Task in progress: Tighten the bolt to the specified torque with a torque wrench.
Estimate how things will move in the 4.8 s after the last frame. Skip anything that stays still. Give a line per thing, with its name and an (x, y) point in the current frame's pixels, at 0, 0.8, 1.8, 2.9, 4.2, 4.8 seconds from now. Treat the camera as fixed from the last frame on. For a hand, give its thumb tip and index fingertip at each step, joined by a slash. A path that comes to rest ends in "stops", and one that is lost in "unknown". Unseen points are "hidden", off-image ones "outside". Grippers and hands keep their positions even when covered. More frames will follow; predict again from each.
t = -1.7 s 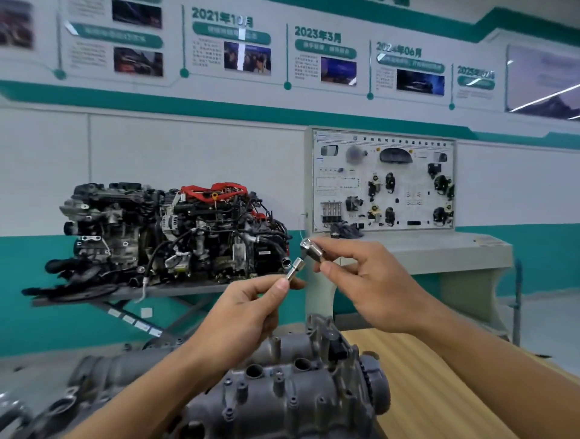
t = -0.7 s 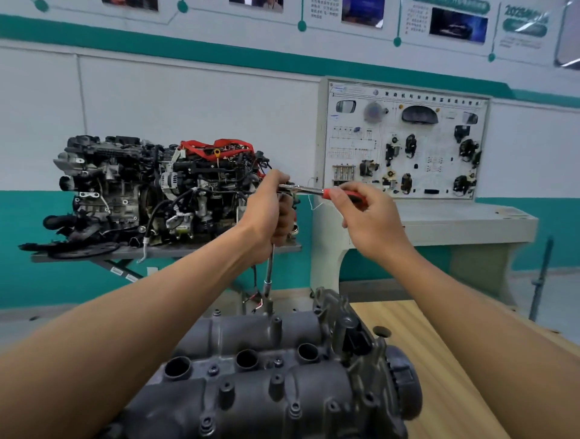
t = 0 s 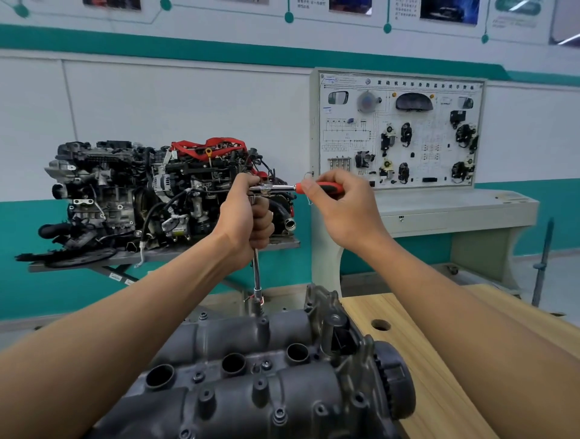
red-handled ratchet wrench: (299, 188) (290, 196) (293, 189) (269, 184) (200, 157) (183, 153)
chrome extension bar: (256, 253) (255, 248) (254, 251) (220, 246) (199, 240) (190, 237)
small chrome socket: (257, 296) (258, 293) (256, 291) (220, 291) (224, 289) (216, 281)
left hand: (258, 182)/(246, 212) (255, 173)/(259, 226) (251, 175)/(250, 226) (221, 166)/(218, 209) (160, 168)/(168, 191) (148, 166)/(157, 188)
right hand: (304, 180)/(308, 189) (293, 187)/(288, 194) (307, 175)/(305, 183) (291, 168)/(285, 182) (224, 284)/(234, 291) (218, 281)/(220, 293)

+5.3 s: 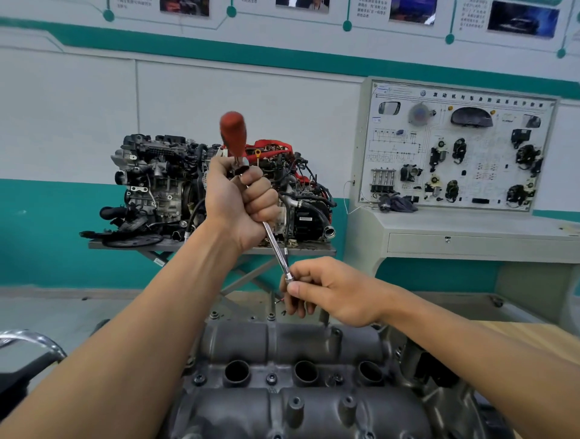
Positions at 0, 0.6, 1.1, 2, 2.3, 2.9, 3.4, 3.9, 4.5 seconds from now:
red-handled ratchet wrench: (236, 145) (297, 176) (329, 190) (339, 203) (332, 199) (344, 200) (326, 193) (351, 183) (268, 185)
chrome extension bar: (270, 234) (271, 241) (274, 255) (275, 262) (276, 278) (281, 252) (274, 251) (277, 245) (213, 249)
small chrome socket: (290, 280) (275, 287) (270, 306) (271, 313) (272, 313) (272, 313) (271, 314) (273, 298) (211, 311)
left hand: (242, 160)/(241, 185) (261, 167)/(259, 192) (302, 173)/(278, 202) (307, 187)/(301, 204) (322, 171)/(311, 192) (311, 169)/(306, 192) (303, 163)/(284, 190) (321, 140)/(307, 183) (255, 168)/(240, 184)
right hand: (289, 285)/(288, 296) (275, 282)/(275, 290) (271, 291)/(266, 297) (267, 294)/(271, 307) (266, 296)/(273, 309) (265, 293)/(274, 306) (263, 298)/(273, 306) (266, 282)/(271, 291) (207, 291)/(213, 304)

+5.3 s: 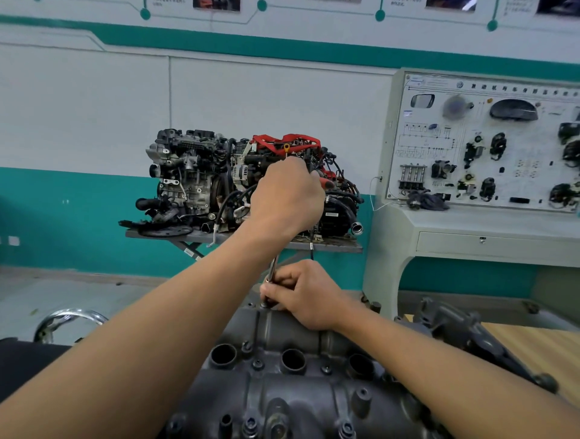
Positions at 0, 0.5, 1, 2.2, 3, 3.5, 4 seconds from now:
red-handled ratchet wrench: (324, 183) (347, 191) (346, 194) (311, 157) (263, 175) (266, 174) (271, 181)
chrome extension bar: (274, 262) (280, 241) (278, 241) (246, 227) (209, 242) (211, 242) (215, 253)
small chrome socket: (266, 301) (268, 302) (266, 303) (239, 282) (204, 297) stops
left hand: (312, 167)/(306, 181) (322, 154)/(313, 182) (317, 156)/(311, 184) (282, 117)/(269, 146) (245, 145)/(232, 176) (243, 151)/(224, 173) (251, 144)/(247, 182)
right hand: (263, 282)/(268, 297) (259, 281)/(265, 296) (257, 282)/(266, 301) (230, 262)/(239, 279) (198, 278)/(203, 293) stops

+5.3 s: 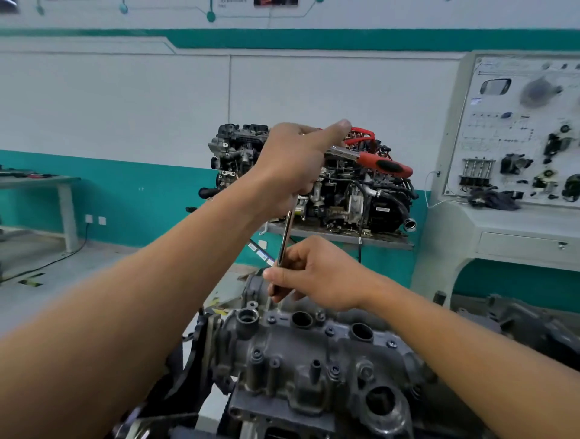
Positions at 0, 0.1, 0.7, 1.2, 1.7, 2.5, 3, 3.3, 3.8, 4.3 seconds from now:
red-handled ratchet wrench: (362, 159) (364, 164) (363, 182) (344, 183) (392, 209) (359, 189) (515, 229) (514, 230) (485, 218) (506, 224)
chrome extension bar: (289, 223) (288, 224) (273, 258) (265, 287) (269, 325) (270, 267) (364, 291) (365, 301) (357, 319) (366, 286)
small chrome socket: (274, 290) (273, 294) (257, 341) (254, 353) (256, 353) (261, 352) (342, 369) (344, 371) stops
left hand: (346, 125)/(340, 149) (346, 130)/(339, 154) (334, 138)/(331, 173) (313, 137)/(310, 187) (374, 149)/(338, 199) (314, 140)/(316, 176) (433, 143)/(436, 190) (450, 148)/(432, 199) (446, 158)/(426, 199) (448, 170)/(433, 203)
right hand: (262, 268)/(275, 287) (260, 276)/(275, 295) (246, 329)/(264, 341) (242, 332)/(268, 352) (249, 329)/(269, 344) (243, 327)/(270, 345) (321, 336)/(380, 356) (332, 342)/(352, 340) (331, 341)/(351, 345) (332, 344)/(363, 345)

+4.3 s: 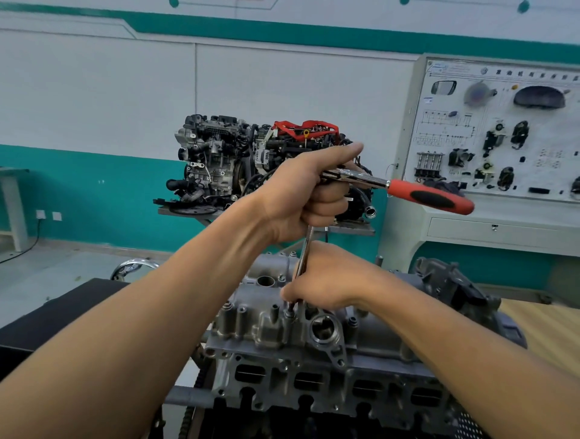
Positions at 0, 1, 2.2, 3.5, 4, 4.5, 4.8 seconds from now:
red-handled ratchet wrench: (395, 187) (472, 147) (460, 190) (459, 186) (559, 196) (550, 199) (540, 199)
chrome extension bar: (308, 239) (360, 220) (373, 244) (375, 243) (453, 266) (441, 275) (441, 280)
small chrome socket: (292, 303) (342, 283) (361, 310) (360, 309) (444, 319) (427, 320) (429, 321)
left hand: (360, 151)/(350, 174) (438, 104)/(422, 147) (421, 163)/(426, 186) (423, 148)/(412, 175) (521, 158)/(516, 201) (521, 156)/(504, 197) (519, 158)/(492, 201)
right hand: (287, 290)/(308, 285) (328, 267)/(349, 287) (345, 298)/(361, 322) (351, 290)/(358, 310) (423, 299)/(435, 325) (414, 296)/(413, 319) (415, 298)/(414, 318)

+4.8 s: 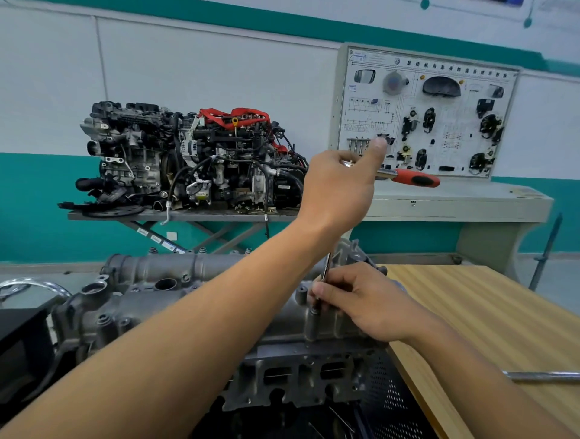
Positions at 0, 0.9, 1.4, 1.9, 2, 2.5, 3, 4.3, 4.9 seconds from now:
red-handled ratchet wrench: (399, 176) (384, 174) (410, 179) (408, 180) (410, 177) (448, 171) (445, 155) outside (546, 274)
chrome extension bar: (328, 261) (325, 262) (330, 241) (326, 255) (328, 249) (370, 237) (348, 219) outside (526, 347)
small chrome socket: (318, 302) (318, 305) (318, 303) (319, 306) (318, 302) (361, 299) (330, 271) hidden outside
left hand: (380, 138)/(362, 181) (368, 140)/(351, 189) (377, 145)/(370, 169) (375, 146)/(376, 180) (376, 140)/(377, 174) (413, 135)/(400, 167) (417, 108)/(406, 151) outside (514, 267)/(517, 275)
right hand: (310, 281)/(313, 301) (310, 286)/(313, 307) (307, 285)/(310, 306) (308, 290)/(317, 311) (307, 284)/(313, 306) (344, 283)/(377, 310) (318, 260)/(331, 274) outside outside

